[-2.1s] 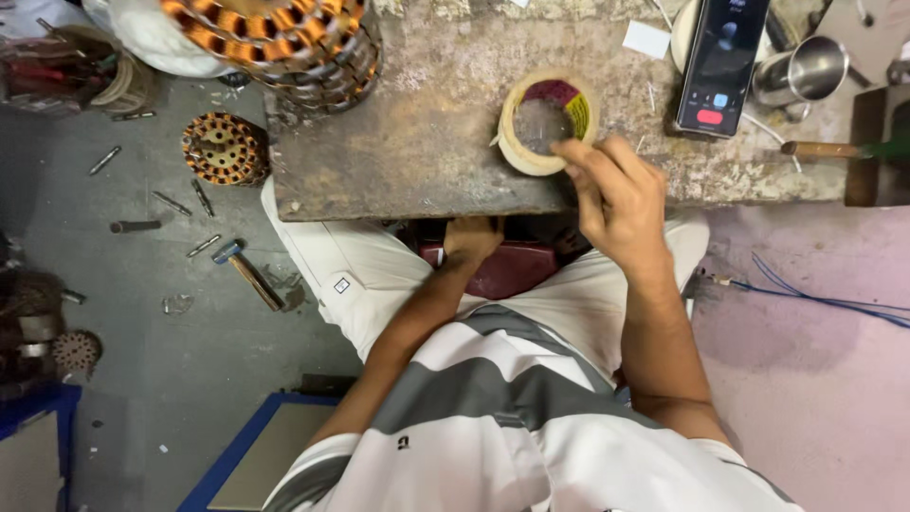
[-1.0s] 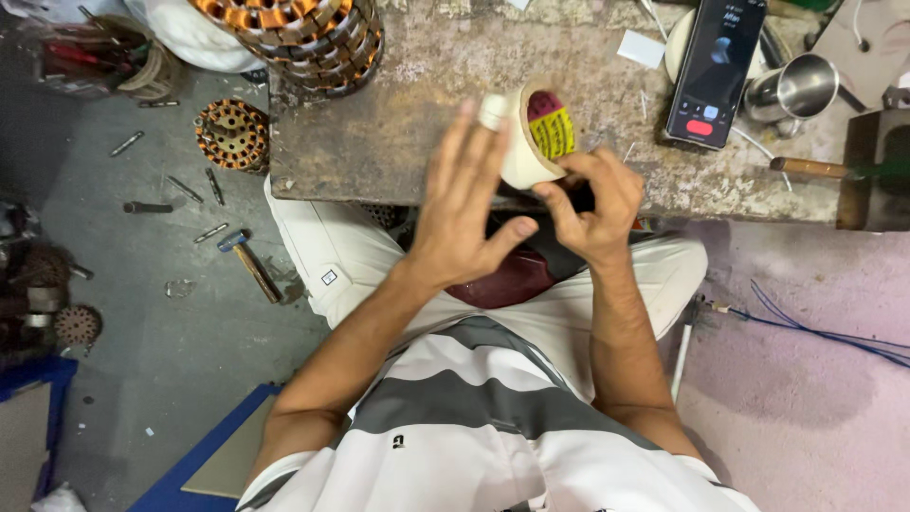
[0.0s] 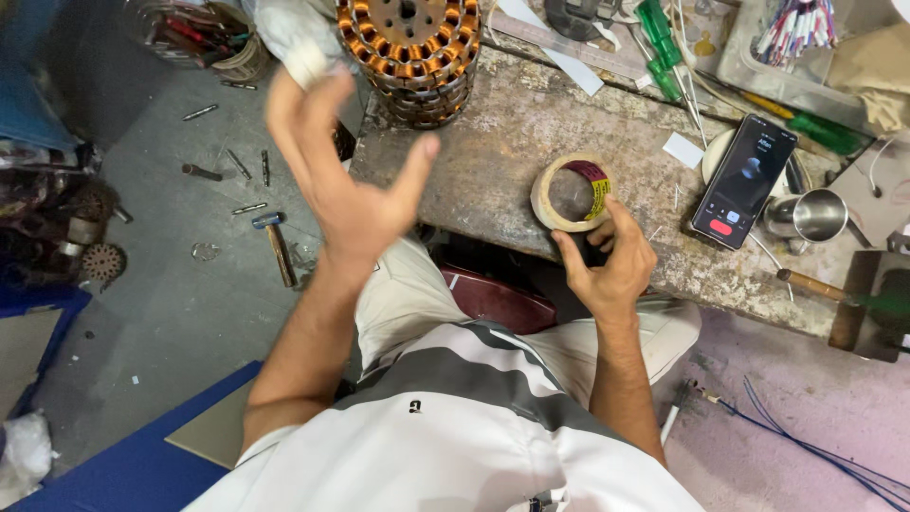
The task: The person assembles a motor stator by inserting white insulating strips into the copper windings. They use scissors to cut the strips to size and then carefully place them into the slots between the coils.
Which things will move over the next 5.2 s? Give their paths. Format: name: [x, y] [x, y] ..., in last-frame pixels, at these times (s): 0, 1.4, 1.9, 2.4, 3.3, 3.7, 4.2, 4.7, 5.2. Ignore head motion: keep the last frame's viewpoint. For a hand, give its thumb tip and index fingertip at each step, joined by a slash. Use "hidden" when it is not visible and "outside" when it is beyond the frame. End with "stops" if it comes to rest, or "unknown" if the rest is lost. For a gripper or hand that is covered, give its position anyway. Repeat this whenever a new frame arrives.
copper-wound motor stator: [408, 17] [632, 220] [668, 165] [612, 167] [591, 190] [586, 193] [580, 189] [581, 186] [572, 185]
left hand: [436, 144]/[357, 89] [568, 286]/[745, 173] [600, 227]/[579, 99] [588, 240]/[545, 103] [550, 240]/[574, 92] [549, 236]/[535, 109] [548, 229]/[547, 122] [581, 218]/[593, 185] [573, 211]/[576, 201]
right hand: [554, 231]/[604, 197] [654, 296]/[711, 158] [610, 220]/[742, 169] [603, 221]/[699, 174] [564, 247]/[662, 227] [562, 246]/[676, 195] [557, 242]/[659, 196] [567, 238]/[662, 197] [561, 243]/[667, 196]

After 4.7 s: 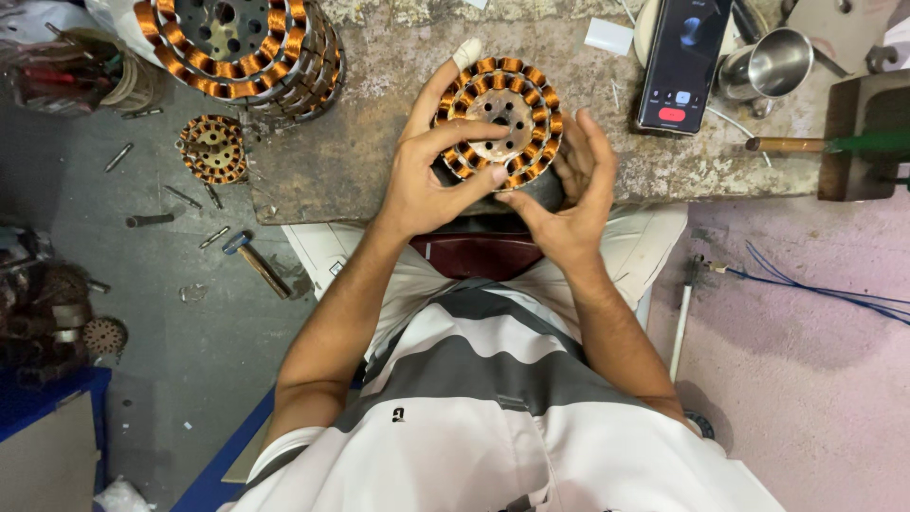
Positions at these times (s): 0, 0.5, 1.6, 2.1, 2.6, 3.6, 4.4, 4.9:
copper-wound motor stator: [499, 124] [493, 123] outside outside outside stops
copper-wound motor stator: [223, 20] [223, 20] [223, 20] [223, 20] [217, 15] [493, 104] [508, 99] [476, 95]
left hand: [499, 173]/[500, 131] [487, 168]/[487, 156] [325, 171]/[315, 161] [330, 167]/[320, 162] [324, 163]/[313, 159] [524, 186]/[459, 36] [524, 180]/[463, 33] [485, 171]/[458, 33]
right hand: [496, 194]/[582, 116] [487, 207]/[579, 122] [468, 49]/outside unknown

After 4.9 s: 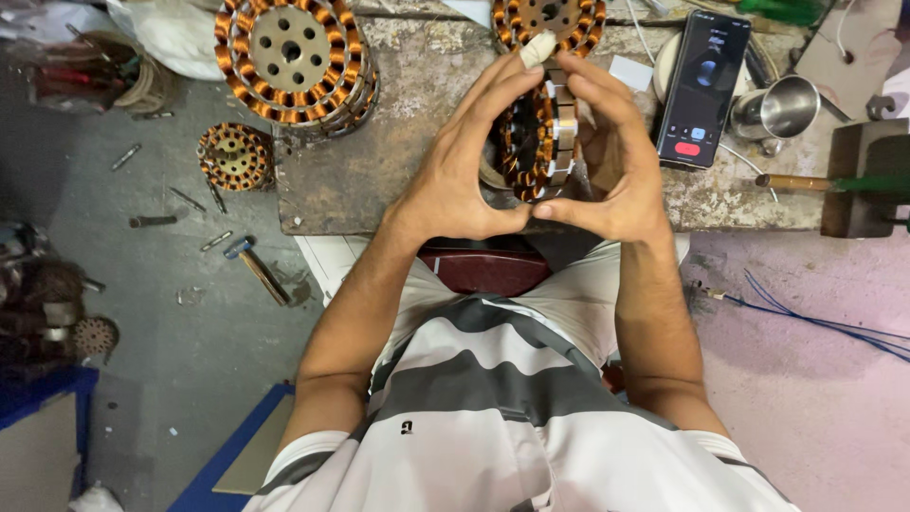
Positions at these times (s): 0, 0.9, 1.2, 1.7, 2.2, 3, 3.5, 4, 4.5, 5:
copper-wound motor stator: [539, 134] [485, 106] [479, 104] [517, 114] [530, 109] [560, 106] [559, 109] [604, 101] [551, 126] [504, 150]
left hand: [529, 200]/[527, 77] [476, 139]/[459, 129] [488, 134]/[468, 122] [454, 112]/[463, 120] [509, 125]/[504, 120] [521, 115]/[515, 111] [498, 112]/[493, 111] [533, 116]/[529, 111] [481, 115]/[469, 127] [441, 78]/[461, 79]
right hand: [532, 216]/[576, 90] [538, 176]/[580, 97] [507, 147]/[521, 94] [575, 133]/[587, 103] [539, 167]/[564, 98] [578, 132]/[579, 99] [558, 130]/[563, 105] [565, 138]/[600, 67] [543, 130]/[544, 102] [505, 116]/[502, 104]

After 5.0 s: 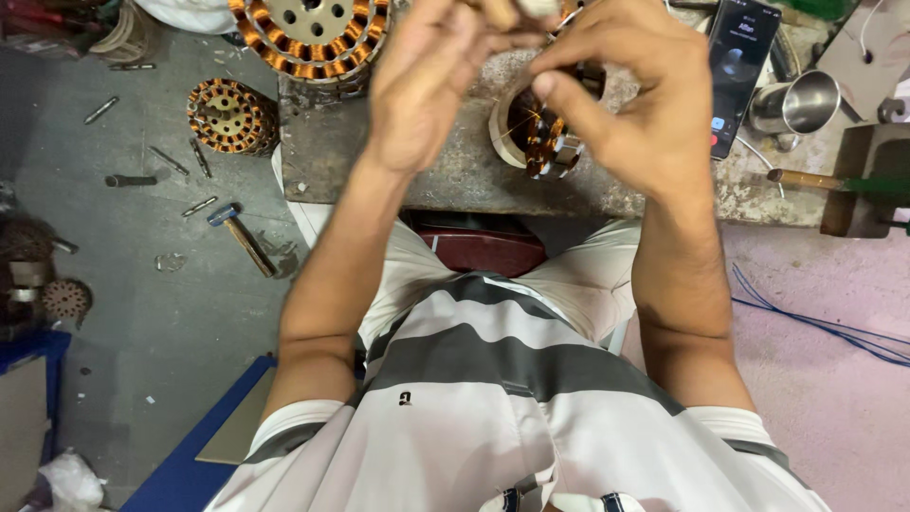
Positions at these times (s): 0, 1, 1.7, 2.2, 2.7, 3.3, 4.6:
copper-wound motor stator: [560, 117] [538, 100] [550, 87] [538, 82] [536, 86] [537, 87] [576, 99]
left hand: [488, 34]/[506, 38] [532, 76]/[526, 82] [528, 78]/[533, 92] [511, 60]/[520, 79] [522, 69]/[522, 83] [533, 75]/[530, 75] [564, 81]/[551, 79]
right hand: [544, 83]/[545, 69] [569, 52]/[580, 49] [600, 58]/[602, 60] [575, 49]/[585, 52] [543, 53]/[559, 51] [566, 52]/[578, 56] [612, 99]/[619, 82]

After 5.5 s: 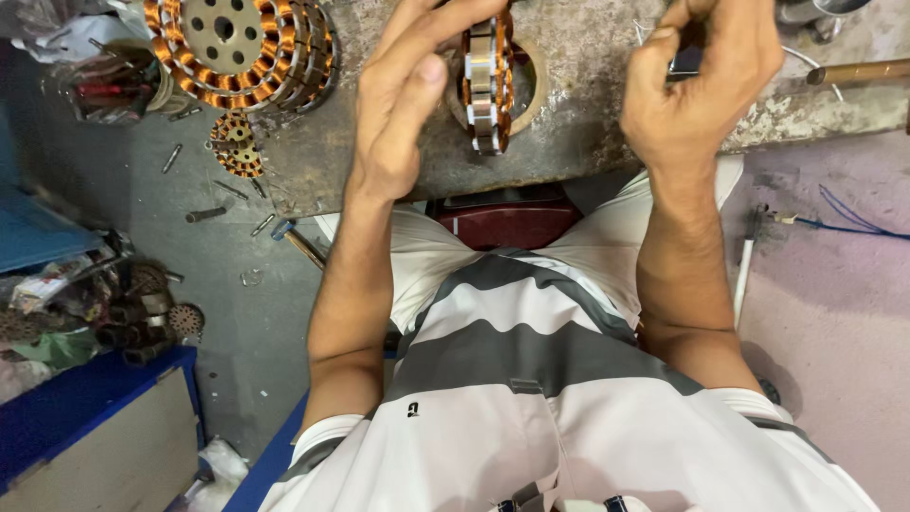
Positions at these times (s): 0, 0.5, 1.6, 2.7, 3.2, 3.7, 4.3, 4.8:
copper-wound motor stator: [486, 74] [475, 66] [482, 71] [464, 71] [456, 112] [463, 117] [465, 111] [457, 103]
left hand: [439, 70]/[487, 2] [431, 73]/[432, 11] [456, 97]/[443, 28] [419, 95]/[378, 26] [405, 110]/[349, 78] [400, 129]/[382, 132] [392, 103]/[380, 104] [358, 109]/[342, 94]
right hand: [671, 34]/[677, 25] [610, 119]/[623, 116] [481, 141]/[512, 79] [500, 139]/[508, 101] [476, 97]/[472, 56] [485, 102]/[455, 71] [479, 118]/[461, 87] [462, 85]/[479, 62]

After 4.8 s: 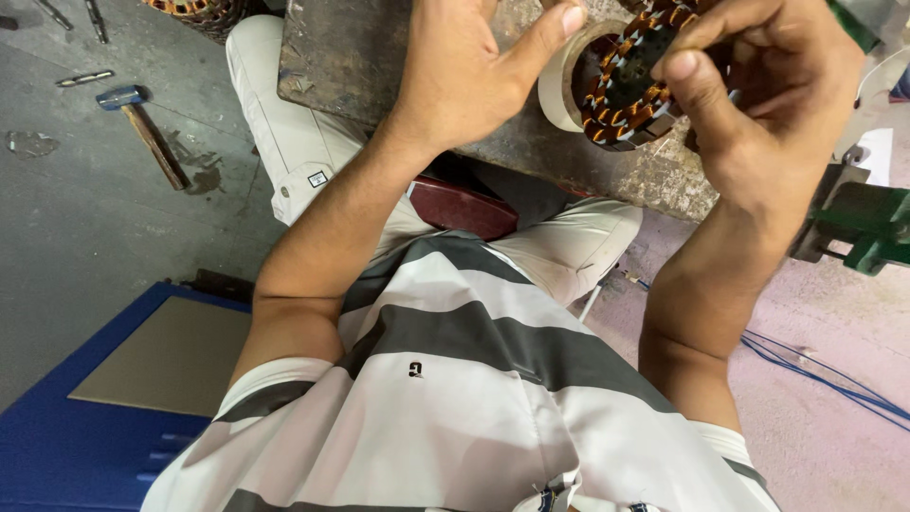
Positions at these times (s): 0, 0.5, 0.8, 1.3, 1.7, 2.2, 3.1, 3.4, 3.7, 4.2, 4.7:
copper-wound motor stator: [643, 74] [660, 67] [666, 64] [671, 64] [672, 66] [662, 75] [656, 72] [655, 74] [651, 68] [633, 86] [643, 77]
left hand: [572, 16]/outside [566, 23]/outside [581, 122]/[583, 92] [623, 21]/[659, 9] [654, 46]/[648, 61] [647, 63]/[641, 61] [639, 78]/[642, 61] [638, 80]/[644, 57] [636, 78]/[641, 50] [639, 67]/[639, 46] [643, 83]/[642, 62]
right hand: [675, 62]/[695, 50] [730, 85]/[767, 71] [740, 88]/[776, 69] [748, 65]/[783, 51] [703, 67]/[759, 9] [672, 72]/[699, 58] [711, 61]/[762, 21] [713, 70]/[772, 29] [704, 91]/[778, 38] [660, 100]/[675, 68] [677, 91]/[689, 84]

